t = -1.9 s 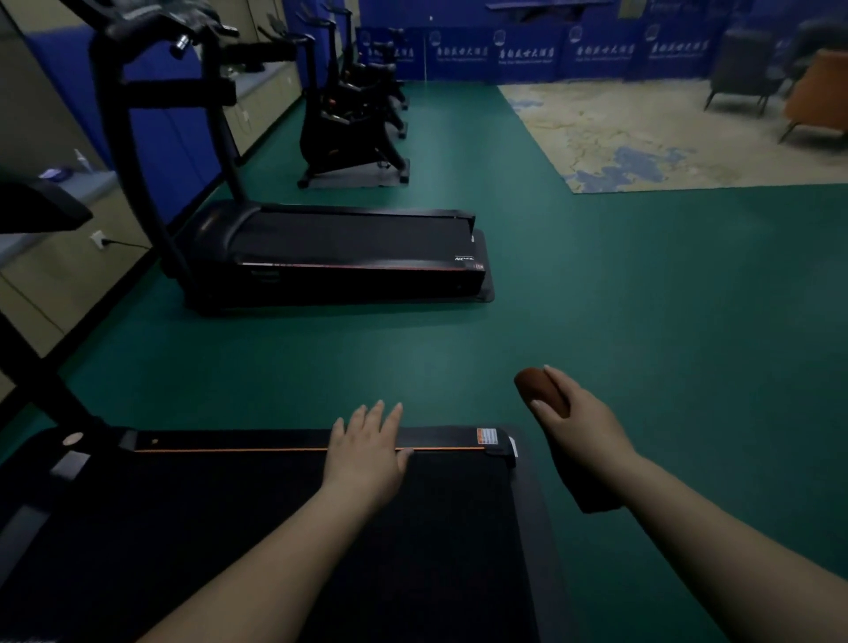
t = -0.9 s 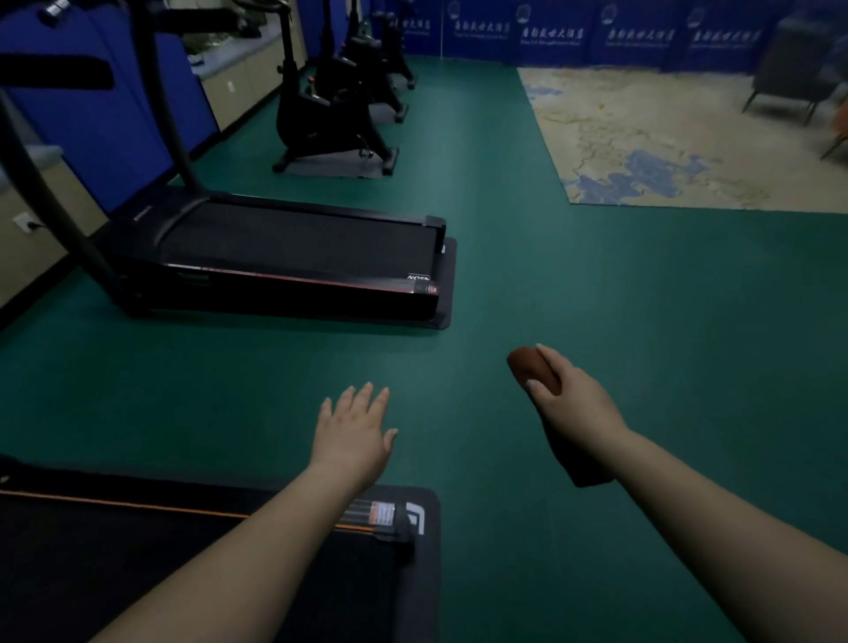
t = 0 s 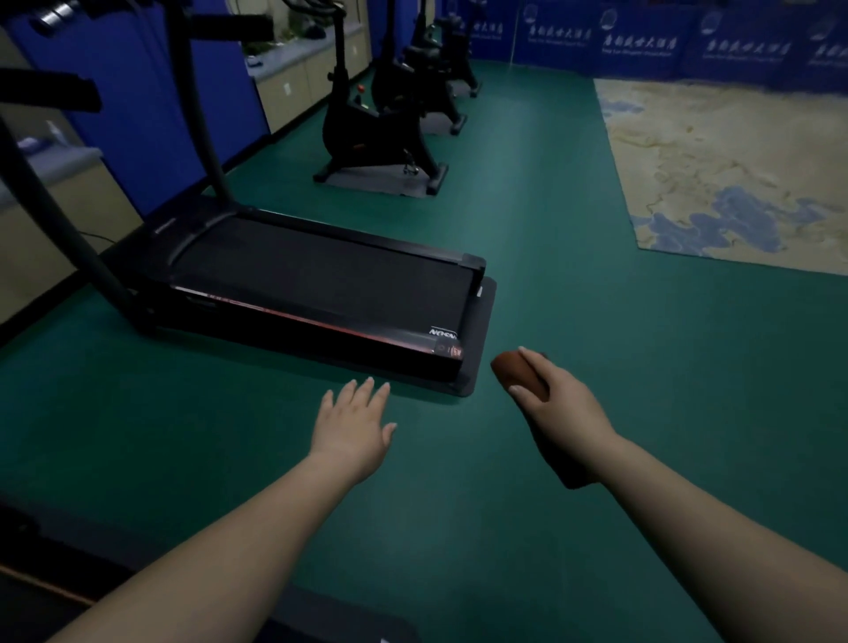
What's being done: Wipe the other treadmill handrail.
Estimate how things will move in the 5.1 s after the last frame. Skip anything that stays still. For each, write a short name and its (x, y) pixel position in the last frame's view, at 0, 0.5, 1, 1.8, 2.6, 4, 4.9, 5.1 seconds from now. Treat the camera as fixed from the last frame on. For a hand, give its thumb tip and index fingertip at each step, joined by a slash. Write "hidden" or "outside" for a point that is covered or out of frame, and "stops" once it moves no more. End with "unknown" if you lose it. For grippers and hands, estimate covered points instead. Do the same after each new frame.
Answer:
reddish-brown cleaning cloth: (534, 414) (424, 264) (307, 210) (182, 151) (74, 69) (5, 56) outside outside
left hand: (395, 415)/(385, 373) (328, 287)/(307, 264) (219, 235)/(193, 224) (111, 177)/(89, 169) (35, 89)/(15, 71) outside outside outside
right hand: (513, 383)/(522, 343) (404, 244)/(403, 225) (286, 191)/(283, 177) (160, 133)/(162, 123) (55, 63)/(53, 53) outside outside outside

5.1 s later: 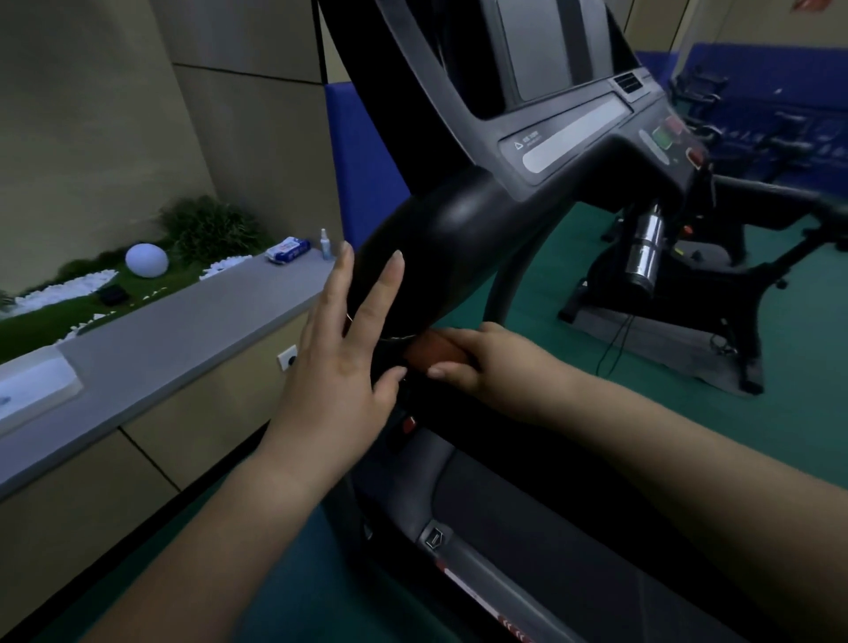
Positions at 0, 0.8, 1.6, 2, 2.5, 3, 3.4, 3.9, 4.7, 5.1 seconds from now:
reddish-brown cleaning cloth: (435, 353) (521, 390) (632, 447) (738, 509) outside outside outside (713, 499) (644, 471) (620, 447)
left hand: (403, 368)/(397, 252) (433, 411)/(397, 315) (518, 456)/(468, 381) (571, 477)/(525, 411) (630, 558)/(609, 484) (661, 548)/(657, 466) (661, 529)/(660, 465) (666, 488)/(621, 424) (632, 491)/(563, 417) (684, 476)/(541, 394)
right hand: (425, 364)/(421, 318) (512, 410)/(491, 358) (648, 468)/(589, 421) (744, 529)/(695, 472) outside/(797, 571) outside outside/(833, 563) (753, 508)/(667, 494) (667, 473)/(611, 458) (655, 454)/(578, 439)

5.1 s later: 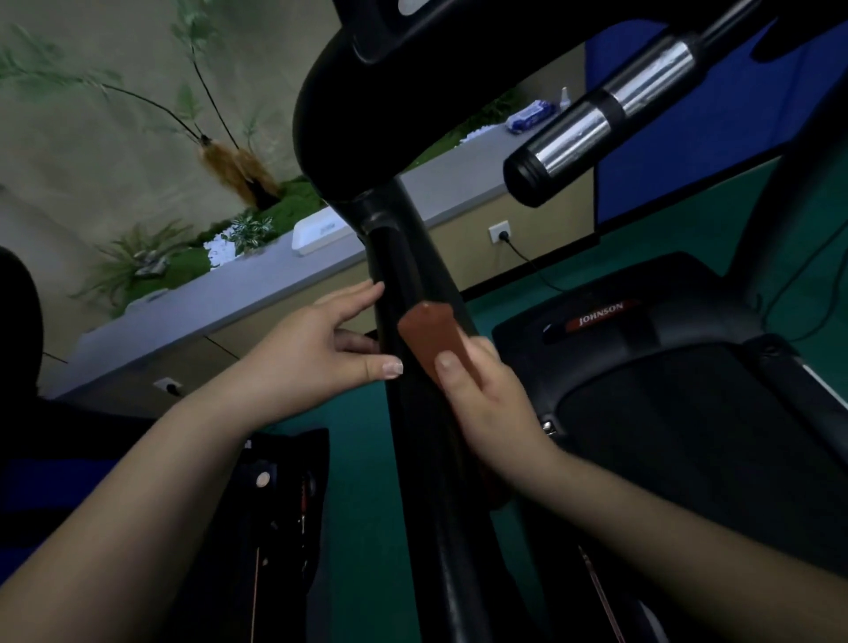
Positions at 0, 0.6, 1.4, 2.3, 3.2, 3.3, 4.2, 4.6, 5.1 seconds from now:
reddish-brown cleaning cloth: (437, 342) (425, 271) (402, 230) (419, 252) (285, 328) (340, 315) (375, 279) (368, 255) (363, 257)
left hand: (405, 369)/(393, 271) (397, 329)/(383, 251) (403, 307)/(382, 238) (401, 308)/(376, 239) (266, 286)/(250, 254) (340, 318)/(317, 285) (365, 286)/(375, 278) (355, 266)/(368, 252) (349, 273)/(366, 250)
right hand: (436, 354)/(422, 324) (421, 269)/(421, 236) (392, 216)/(392, 199) (415, 252)/(404, 236) (372, 259)/(350, 226) (380, 265)/(367, 235) (376, 269)/(366, 242) (370, 262)/(362, 235) (392, 263)/(371, 243)

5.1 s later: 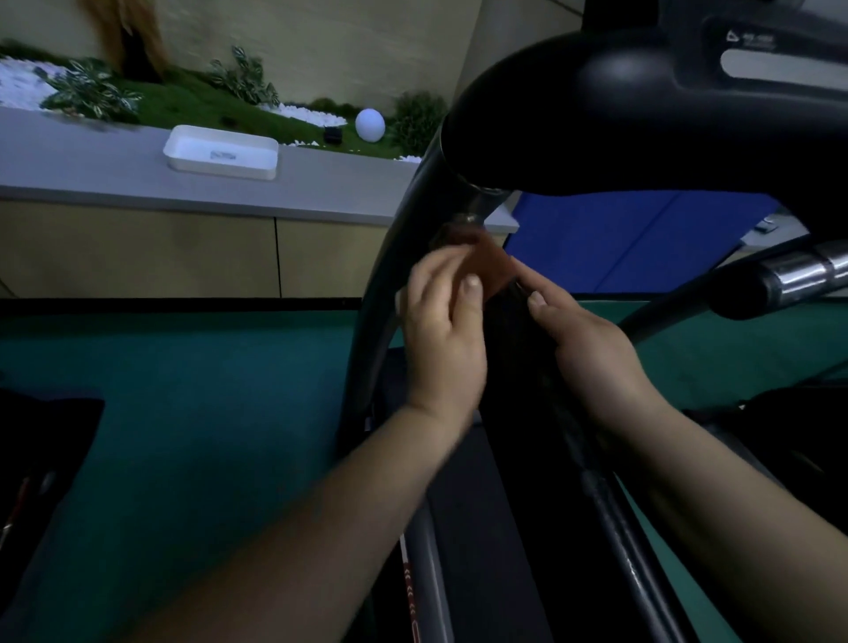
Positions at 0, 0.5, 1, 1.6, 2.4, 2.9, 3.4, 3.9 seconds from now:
reddish-brown cleaning cloth: (485, 265) (539, 389) (581, 493) (585, 422) (630, 539) (567, 369) (597, 400) outside
left hand: (471, 277)/(475, 255) (522, 411)/(530, 357) (568, 522)/(574, 443) (553, 417)/(567, 370) (605, 565)/(606, 489) (552, 369)/(547, 338) (593, 385)/(583, 361) outside
right hand: (531, 293)/(507, 255) (553, 349)/(528, 317) (581, 414)/(549, 367) (585, 433)/(553, 382) (610, 449)/(568, 399) (607, 481)/(575, 419) (596, 508)/(563, 451) (610, 522)/(579, 455)

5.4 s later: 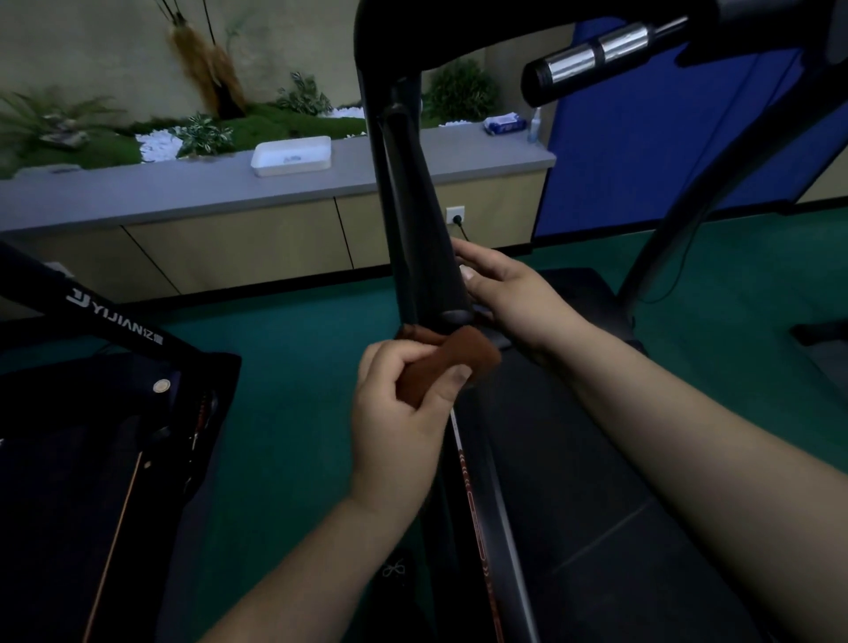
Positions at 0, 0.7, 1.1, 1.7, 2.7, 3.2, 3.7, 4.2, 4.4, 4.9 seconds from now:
reddish-brown cleaning cloth: (444, 365) (368, 399) (472, 157) (633, 127) (609, 71) (575, 40) (630, 28) (609, 27) (619, 25) (663, 23)
left hand: (468, 367)/(452, 358) (385, 343)/(377, 354) (476, 73)/(486, 59) (539, 66)/(547, 26) (542, 91)/(553, 50) (542, 92)/(546, 62) (541, 89)/(549, 57) (545, 85)/(549, 60) (545, 65)/(552, 54) (545, 88)/(552, 54)
right hand: (461, 270)/(447, 240) (493, 269)/(475, 242) (533, 135)/(502, 117) (663, 60)/(662, 39) (609, 42)/outside (554, 53)/(566, 3) (622, 19)/outside (584, 36)/(600, 11) (598, 32)/outside (668, 8)/outside

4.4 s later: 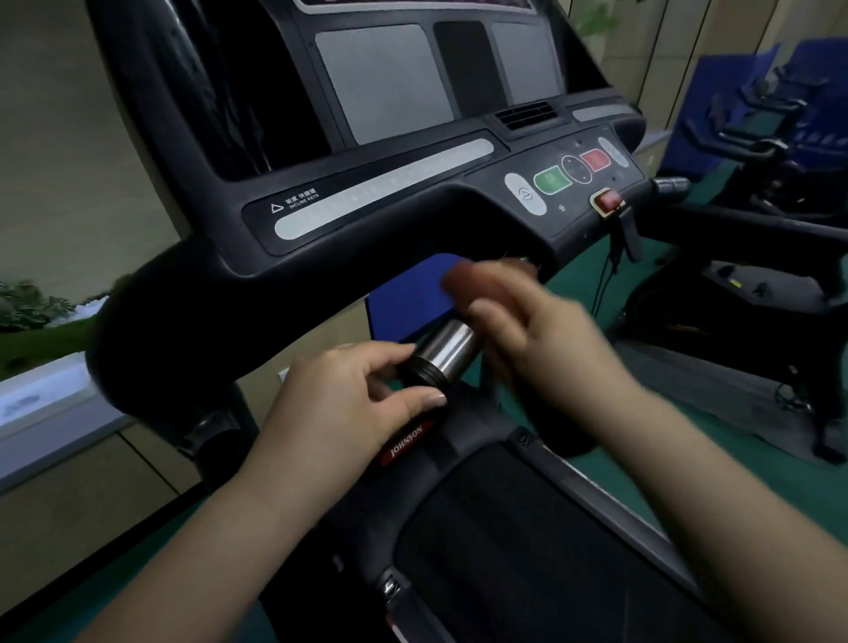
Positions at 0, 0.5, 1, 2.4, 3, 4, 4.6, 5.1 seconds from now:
reddish-brown cleaning cloth: (485, 294) (515, 273) (499, 270) (458, 391) (461, 353) (28, 1) outside outside
left hand: (451, 394)/(428, 343) (446, 395)/(433, 351) (452, 398)/(426, 343) (442, 391)/(421, 344) (402, 320)/(414, 302) (67, 22)/outside outside outside
right hand: (469, 308)/(470, 262) (516, 262)/(508, 229) (494, 265)/(487, 247) (443, 375)/(458, 303) (478, 299)/(445, 233) (280, 144)/(282, 96) (277, 103)/outside (291, 108)/outside

